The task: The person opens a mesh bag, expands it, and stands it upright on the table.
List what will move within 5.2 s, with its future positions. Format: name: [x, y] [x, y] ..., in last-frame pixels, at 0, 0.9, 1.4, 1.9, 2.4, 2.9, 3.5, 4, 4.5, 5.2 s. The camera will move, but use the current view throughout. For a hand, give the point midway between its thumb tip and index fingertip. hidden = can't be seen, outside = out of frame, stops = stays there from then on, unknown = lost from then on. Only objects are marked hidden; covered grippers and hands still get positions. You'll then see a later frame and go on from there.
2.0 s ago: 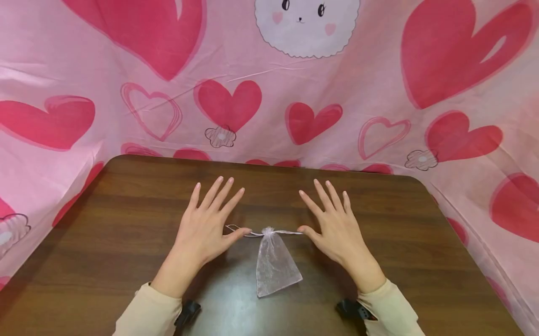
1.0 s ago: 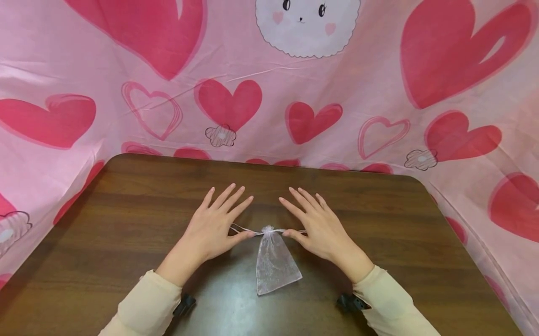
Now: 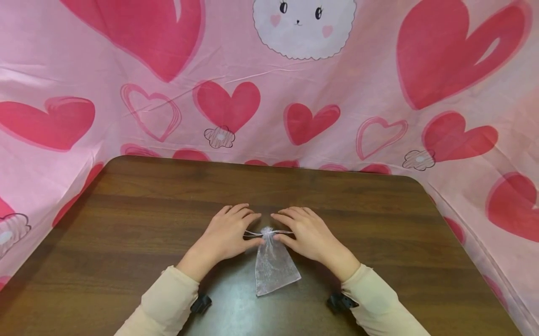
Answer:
sheer white mesh drawstring bag: [275, 265] [274, 266] [275, 261] [276, 256] [268, 244] [275, 237] [274, 238] [278, 235] stops
left hand: [262, 230] [263, 244] [267, 237] [268, 233] [267, 226] [269, 223] [266, 221] [264, 219] [263, 218] [260, 215]
right hand: [272, 229] [273, 242] [276, 236] [277, 233] [277, 228] [278, 223] [281, 222] [285, 219] [288, 217] [294, 215]

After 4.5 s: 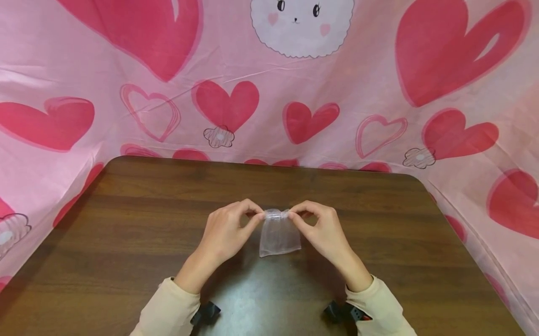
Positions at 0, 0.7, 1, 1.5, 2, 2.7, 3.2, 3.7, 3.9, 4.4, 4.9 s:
right hand: [288, 216] [294, 214] [294, 214] [294, 218] [294, 215] [292, 214] [294, 213] [294, 215] [294, 215] [297, 212] [297, 210]

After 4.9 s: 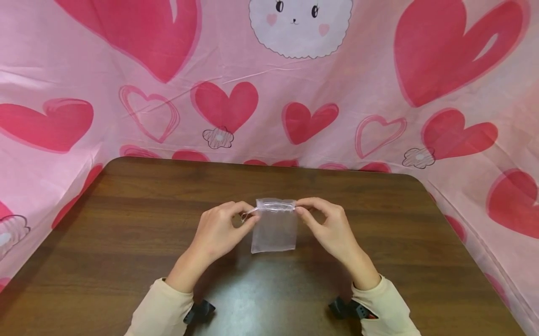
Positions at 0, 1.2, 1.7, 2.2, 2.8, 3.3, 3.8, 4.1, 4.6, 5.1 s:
sheer white mesh drawstring bag: [275, 226] [269, 208] [268, 211] [281, 196] [279, 205] [275, 216] [270, 219] [272, 223] [268, 231] [265, 235]
right hand: [296, 211] [283, 219] [284, 218] [294, 208] [295, 209] [294, 210] [303, 204] [294, 211] [285, 220] [283, 222]

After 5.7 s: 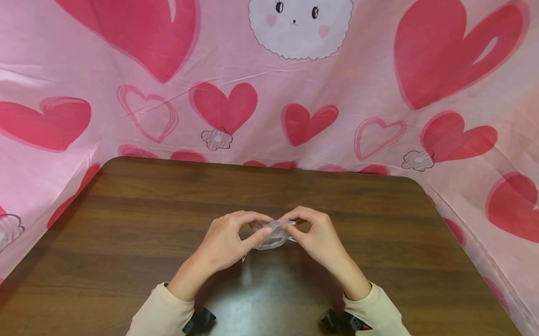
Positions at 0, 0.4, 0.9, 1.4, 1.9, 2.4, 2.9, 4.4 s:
sheer white mesh drawstring bag: [272, 235] [271, 237] [268, 223] [266, 220] [270, 222] [273, 228] [269, 231] [271, 237]
left hand: [271, 229] [269, 232] [258, 213] [259, 214] [269, 224] stops
right hand: [280, 227] [277, 227] [283, 216] [278, 219] [279, 223] [280, 223] [275, 226] [275, 228]

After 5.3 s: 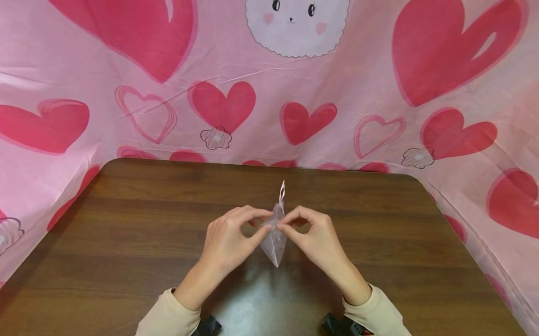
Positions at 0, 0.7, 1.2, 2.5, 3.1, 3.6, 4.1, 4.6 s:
sheer white mesh drawstring bag: [275, 236] [269, 234] [272, 228] [271, 235] [267, 235] [262, 230] stops
left hand: [271, 223] [263, 220] [262, 217] [269, 229] [270, 230] [260, 227] [270, 233] [258, 223]

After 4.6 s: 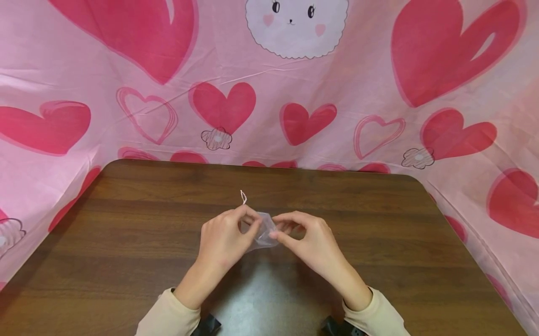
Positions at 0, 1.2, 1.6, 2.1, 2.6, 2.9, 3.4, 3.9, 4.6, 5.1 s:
sheer white mesh drawstring bag: [264, 231] [269, 229] [271, 232] [268, 240] [268, 236] [268, 239] [267, 233] [269, 232] [274, 239] [270, 235]
left hand: [259, 223] [264, 217] [273, 224] [265, 224] [264, 225] [259, 226] [260, 223] [259, 220] [271, 230] [262, 225]
right hand: [271, 231] [283, 228] [284, 230] [276, 231] [275, 229] [276, 233] [278, 238] [279, 228] stops

